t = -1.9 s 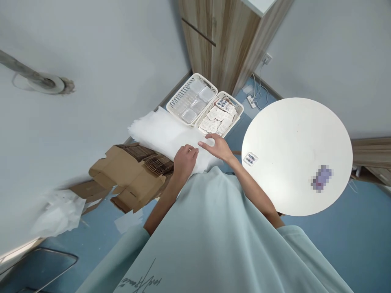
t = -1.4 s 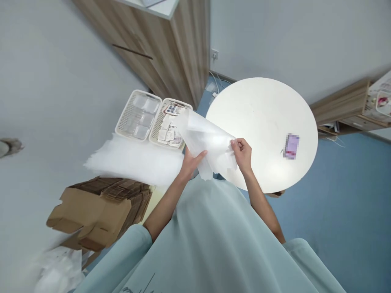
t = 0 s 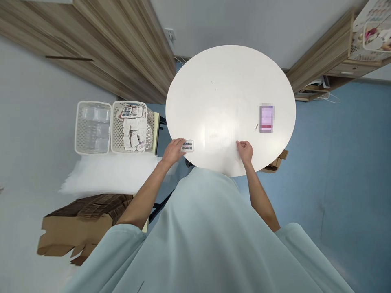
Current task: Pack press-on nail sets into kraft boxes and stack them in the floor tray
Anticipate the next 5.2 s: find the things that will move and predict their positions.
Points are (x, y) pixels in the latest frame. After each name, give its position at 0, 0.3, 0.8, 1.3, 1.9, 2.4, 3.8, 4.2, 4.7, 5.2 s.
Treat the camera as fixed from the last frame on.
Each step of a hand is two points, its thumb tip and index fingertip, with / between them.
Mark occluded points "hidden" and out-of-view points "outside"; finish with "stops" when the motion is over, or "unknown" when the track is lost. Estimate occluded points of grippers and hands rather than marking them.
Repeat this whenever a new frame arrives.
white foam wrapping sheet: (219, 137) (220, 141) (220, 141) (214, 138) (214, 138) (212, 136) (208, 133) (209, 134) (209, 140) (209, 139)
clear case of dark press-on nails: (188, 146) (197, 144) (216, 145) (216, 146) (215, 145) hidden hidden hidden hidden hidden
left hand: (185, 152)/(188, 140) (196, 151)/(195, 137) (212, 152)/(216, 141) (207, 146)/(209, 143) (208, 147)/(209, 149) (210, 148)/(212, 139) (205, 146)/(204, 146) (204, 143)/(204, 136) (210, 156)/(209, 145) (204, 144)/(204, 146)
right hand: (237, 141)/(239, 144) (238, 149)/(240, 150) (237, 152)/(236, 154) (213, 152)/(212, 154) (218, 148)/(219, 146) (217, 146)/(218, 148) (215, 143)/(216, 142) (213, 143)/(213, 137) (212, 157)/(211, 149) (214, 142)/(215, 143)

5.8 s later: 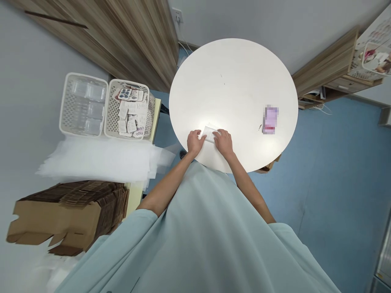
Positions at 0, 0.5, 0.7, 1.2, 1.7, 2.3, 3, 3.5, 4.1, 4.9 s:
white foam wrapping sheet: (210, 134) (199, 138) (192, 141) (191, 142) stops
kraft cardboard mailer box: hidden hidden hidden hidden hidden (78, 229) (35, 253) outside (229, 140) (229, 138)
left hand: (204, 135)/(202, 133) (193, 142)/(192, 135) (185, 144)/(185, 138) (182, 148)/(182, 143) (96, 217)/(94, 212) (95, 220)/(104, 215) outside (0, 273)/(2, 256) (227, 159)/(236, 158) (213, 157)/(219, 144)
right hand: (215, 138)/(211, 133) (199, 149)/(199, 141) (193, 152)/(192, 143) (185, 161)/(183, 153) (127, 206)/(128, 198) (98, 228)/(94, 223) (100, 230)/(101, 226) (15, 248)/(60, 211) (254, 150)/(253, 152) (241, 141)/(250, 129)

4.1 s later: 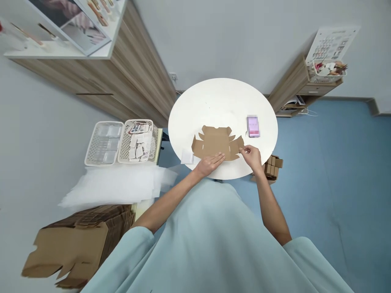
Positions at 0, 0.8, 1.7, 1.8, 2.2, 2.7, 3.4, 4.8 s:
left hand: (217, 160)/(226, 159) (210, 166)/(214, 154) (205, 161)/(208, 156) (205, 160)/(204, 148) (203, 156)/(205, 146) (210, 155)/(206, 154) (208, 157)/(208, 159) (210, 155)/(208, 160)
right hand: (240, 149)/(240, 151) (230, 146)/(237, 135) (221, 164)/(225, 141) (221, 164)/(226, 141) (221, 163)/(225, 143) (221, 162)/(225, 143) (237, 153)/(239, 147) (233, 154)/(236, 156)

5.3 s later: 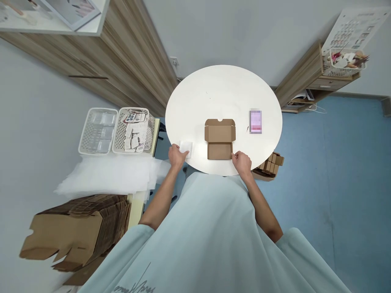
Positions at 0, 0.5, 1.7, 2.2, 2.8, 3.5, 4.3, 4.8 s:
white foam wrapping sheet: (186, 149) (210, 146) (219, 150) (220, 149) hidden hidden hidden hidden
kraft cardboard mailer box: (220, 142) (222, 139) (222, 135) (221, 137) (221, 140) (221, 147) (221, 147) (221, 157)
left hand: (188, 151)/(180, 148) (205, 147)/(198, 146) (214, 148)/(215, 144) (213, 132)/(206, 122) (211, 142)/(207, 131) (208, 157)/(212, 152) (210, 157)/(210, 148) (208, 155)/(209, 154)
right hand: (234, 154)/(234, 157) (227, 149)/(227, 149) (223, 147)/(223, 149) (233, 133)/(237, 128) (231, 145)/(235, 133) (232, 158)/(229, 156) (231, 158)/(231, 151) (234, 155)/(233, 156)

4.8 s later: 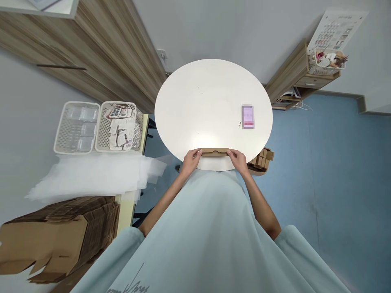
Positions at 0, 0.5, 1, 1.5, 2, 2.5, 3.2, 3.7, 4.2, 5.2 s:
kraft cardboard mailer box: (214, 152) (215, 151) (215, 151) (216, 155) (230, 174) (255, 189) (296, 161) (287, 151) (273, 150) (275, 153)
left hand: (201, 150)/(202, 149) (202, 153)/(202, 148) (204, 152)/(202, 149) (206, 156)/(205, 153) (220, 181)/(218, 175) (243, 192)/(240, 186) (282, 169)/(279, 166) (279, 163)/(278, 162) (268, 159)/(267, 159) (300, 160)/(293, 159)
right hand: (228, 150)/(227, 151) (227, 152)/(226, 146) (227, 151)/(227, 146) (229, 154)/(228, 151) (242, 181)/(239, 175) (267, 196)/(266, 194) (301, 168)/(301, 170) (286, 157)/(285, 158) (270, 155)/(269, 155) (295, 164)/(291, 162)

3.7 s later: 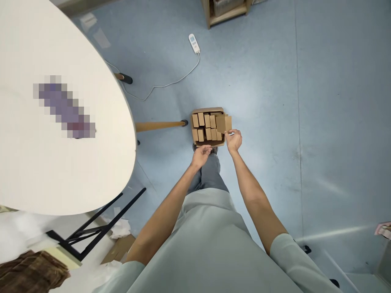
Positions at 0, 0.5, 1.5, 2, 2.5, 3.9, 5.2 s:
left hand: (210, 150)/(212, 147) (204, 143)/(205, 140) (198, 172)/(199, 165) (142, 229)/(145, 209) outside outside outside
right hand: (227, 132)/(229, 132) (218, 125)/(219, 125) (223, 154)/(222, 148) (180, 190)/(182, 175) outside/(56, 287) outside outside

